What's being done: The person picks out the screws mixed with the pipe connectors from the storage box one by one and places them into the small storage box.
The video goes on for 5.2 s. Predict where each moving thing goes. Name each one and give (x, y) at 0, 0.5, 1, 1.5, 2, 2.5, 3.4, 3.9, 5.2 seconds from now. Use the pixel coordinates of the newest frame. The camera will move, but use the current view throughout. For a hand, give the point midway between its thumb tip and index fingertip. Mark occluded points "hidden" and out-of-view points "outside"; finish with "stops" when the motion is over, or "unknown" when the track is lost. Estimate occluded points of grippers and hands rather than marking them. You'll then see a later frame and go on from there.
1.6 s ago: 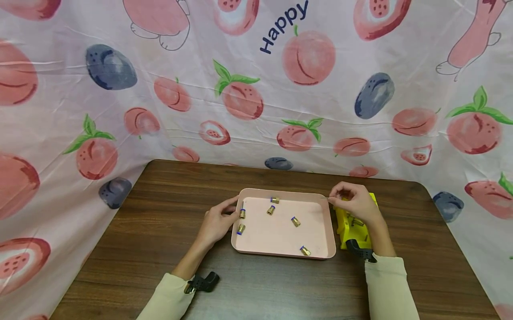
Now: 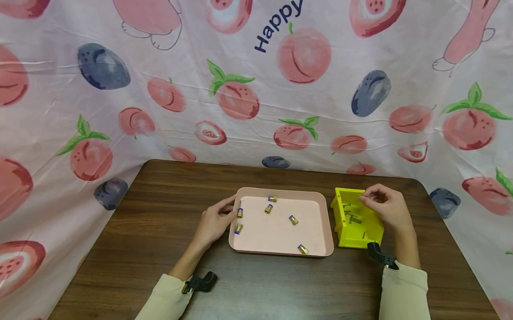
right hand: (353, 197) (353, 196) (353, 197) (353, 196) (344, 194) (329, 191) (303, 188) (282, 184) (238, 195)

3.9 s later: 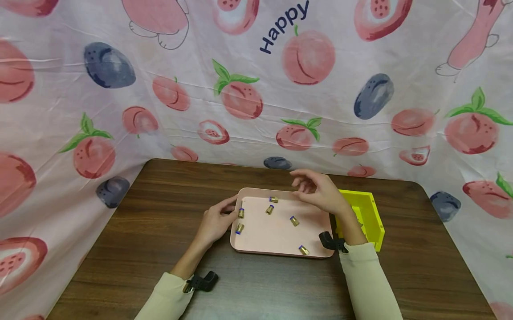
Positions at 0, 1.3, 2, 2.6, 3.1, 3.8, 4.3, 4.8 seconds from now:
right hand: (283, 185) (240, 195) (237, 209) (238, 207) (238, 205) (240, 208) (244, 209) (246, 207)

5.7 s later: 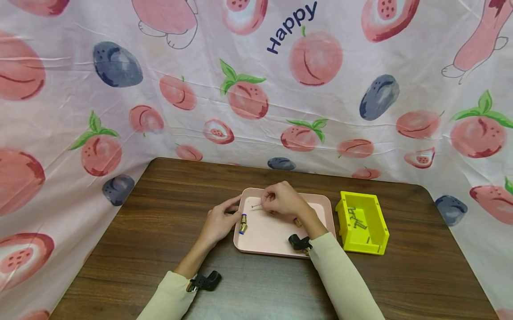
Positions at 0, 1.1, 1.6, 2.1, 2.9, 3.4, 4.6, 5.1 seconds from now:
small metal screw: (256, 205) (272, 202) (281, 201) (285, 202) (287, 203) (289, 203) (298, 202) (306, 200)
right hand: (256, 203) (270, 200) (278, 201) (282, 202) (284, 203) (287, 202) (295, 201) (303, 200)

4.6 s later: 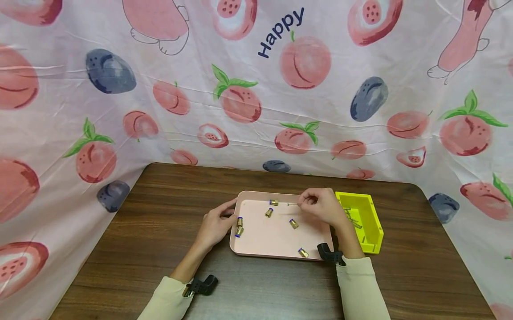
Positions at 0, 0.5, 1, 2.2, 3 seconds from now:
small metal screw: (293, 204) (301, 202) (310, 201) (340, 199) (354, 200)
right hand: (291, 204) (299, 202) (307, 201) (336, 199) (350, 199)

